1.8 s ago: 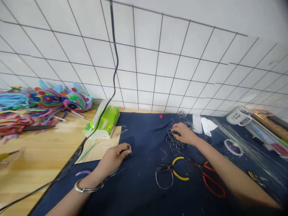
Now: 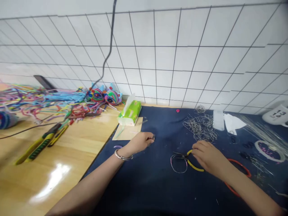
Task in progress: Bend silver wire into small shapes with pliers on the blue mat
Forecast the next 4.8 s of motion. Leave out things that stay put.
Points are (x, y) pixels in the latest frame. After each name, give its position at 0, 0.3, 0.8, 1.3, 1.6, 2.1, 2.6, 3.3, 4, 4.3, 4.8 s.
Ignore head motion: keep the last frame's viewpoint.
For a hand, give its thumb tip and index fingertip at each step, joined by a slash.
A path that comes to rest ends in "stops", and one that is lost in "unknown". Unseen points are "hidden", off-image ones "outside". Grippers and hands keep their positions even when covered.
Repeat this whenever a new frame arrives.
bunch of short silver wires: (153, 137) (157, 135) (157, 135) (153, 137) (153, 136) (154, 134) (150, 133) (152, 132) (154, 136) (153, 137) (155, 135)
left hand: (153, 140)/(152, 143) (153, 135)/(153, 137) (154, 136)/(153, 137) (151, 134)/(151, 135) (150, 137)/(149, 137) (152, 135)/(151, 136) (148, 134)/(149, 134) (149, 133)/(149, 136) (149, 141)/(153, 137) (153, 133)/(153, 133) (153, 139)/(151, 136)
right hand: (197, 155)/(192, 155) (198, 158)/(194, 160) (199, 159)/(194, 160) (191, 162)/(188, 158) (192, 162)/(188, 161) (192, 161)/(188, 161) (193, 163)/(189, 162) (192, 162)/(188, 161) (193, 163)/(191, 162) stops

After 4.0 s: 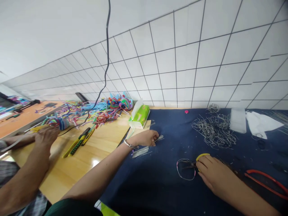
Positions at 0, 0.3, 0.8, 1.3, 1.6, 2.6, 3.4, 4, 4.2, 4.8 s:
bunch of short silver wires: (159, 139) (158, 139) (160, 138) (159, 136) (154, 134) (141, 131) (141, 133) (134, 128) (141, 132) (158, 134)
left hand: (154, 144)/(158, 140) (157, 136)/(158, 136) (158, 142)/(157, 138) (155, 139)/(155, 139) (153, 138)/(152, 138) (143, 134)/(145, 133) (140, 133)/(141, 133) (138, 129)/(139, 128) (145, 133)/(145, 133) (157, 137)/(159, 137)
right hand: (201, 170)/(198, 169) (201, 171)/(198, 170) (201, 170)/(198, 169) (201, 171)/(198, 170) (202, 171)/(198, 169) (202, 172)/(196, 167) (145, 140)/(148, 138) (149, 139)/(149, 141) (153, 135)/(153, 137) (161, 136)/(161, 139)

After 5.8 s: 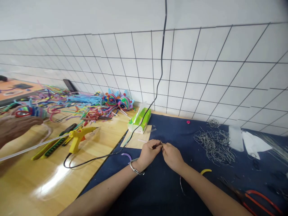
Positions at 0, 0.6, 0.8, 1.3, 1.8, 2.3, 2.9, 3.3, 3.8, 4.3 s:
bunch of short silver wires: (162, 144) (160, 143) (160, 143) (158, 143) (159, 143) (156, 147) (160, 144) stops
left hand: (161, 145)/(162, 146) (158, 145)/(160, 147) (157, 146)/(161, 147) (158, 146)/(159, 144) (158, 148)/(160, 142) (158, 151)/(155, 150) (159, 145)/(159, 147) (160, 145)/(160, 147) (162, 148)/(161, 147) (160, 151)/(161, 147)
right hand: (164, 148)/(162, 149) (164, 146)/(161, 143) (162, 146)/(160, 141) (160, 144)/(159, 144) (162, 142)/(159, 143) (163, 140)/(162, 142) (164, 144)/(163, 145) (164, 144)/(163, 145) (163, 144)/(162, 147) (162, 146)/(163, 150)

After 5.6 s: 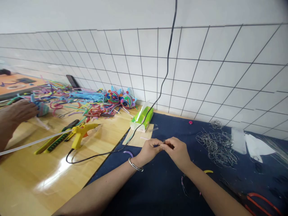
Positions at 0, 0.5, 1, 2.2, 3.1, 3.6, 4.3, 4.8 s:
left hand: (165, 146)/(164, 147) (165, 150)/(167, 150) (165, 154)/(166, 156) (166, 147)/(166, 145) (166, 146)/(166, 147) (161, 138)/(160, 140) (162, 142)/(161, 143) (163, 142)/(162, 142)
right hand: (164, 144)/(165, 146) (165, 144)/(167, 148) (164, 146)/(166, 149) (165, 147)/(167, 152) (165, 147)/(168, 151) (163, 150)/(162, 148) (160, 154)/(164, 155) (162, 150)/(166, 154)

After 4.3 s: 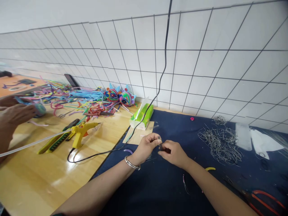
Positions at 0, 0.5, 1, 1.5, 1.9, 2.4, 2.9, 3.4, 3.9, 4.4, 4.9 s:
bunch of short silver wires: (160, 145) (162, 143) (162, 139) (153, 136) (155, 143) (167, 149) (167, 149) (165, 144) stops
left hand: (162, 140)/(160, 141) (162, 140)/(162, 140) (164, 142)/(163, 146) (152, 141)/(152, 143) (153, 146)/(153, 148) (165, 155)/(166, 157) (166, 154)/(166, 156) (164, 148)/(162, 151) (160, 144)/(159, 145) (164, 151)/(167, 152) (163, 151)/(163, 153)
right hand: (160, 152)/(164, 153) (162, 148)/(167, 153) (162, 147)/(164, 151) (166, 144)/(164, 145) (169, 156)/(167, 156) (167, 151)/(167, 150) (169, 150)/(168, 151) (172, 147)/(170, 150) (171, 147)/(169, 149) (171, 148)/(169, 148) (173, 152)/(170, 154)

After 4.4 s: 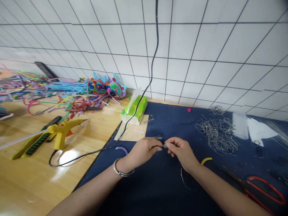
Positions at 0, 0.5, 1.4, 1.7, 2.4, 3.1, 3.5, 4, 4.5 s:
left hand: (161, 147)/(164, 148) (159, 147)/(159, 149) (157, 146)/(162, 150) (156, 145)/(161, 145) (156, 141)/(159, 141) (159, 145)/(160, 147) (161, 141)/(164, 142) (166, 143)/(165, 144) (167, 144)/(167, 146)
right hand: (168, 143)/(166, 143) (170, 147)/(166, 149) (170, 146)/(167, 149) (168, 147)/(165, 150) (168, 143)/(166, 145) (171, 144)/(170, 148) (171, 143)/(169, 144) stops

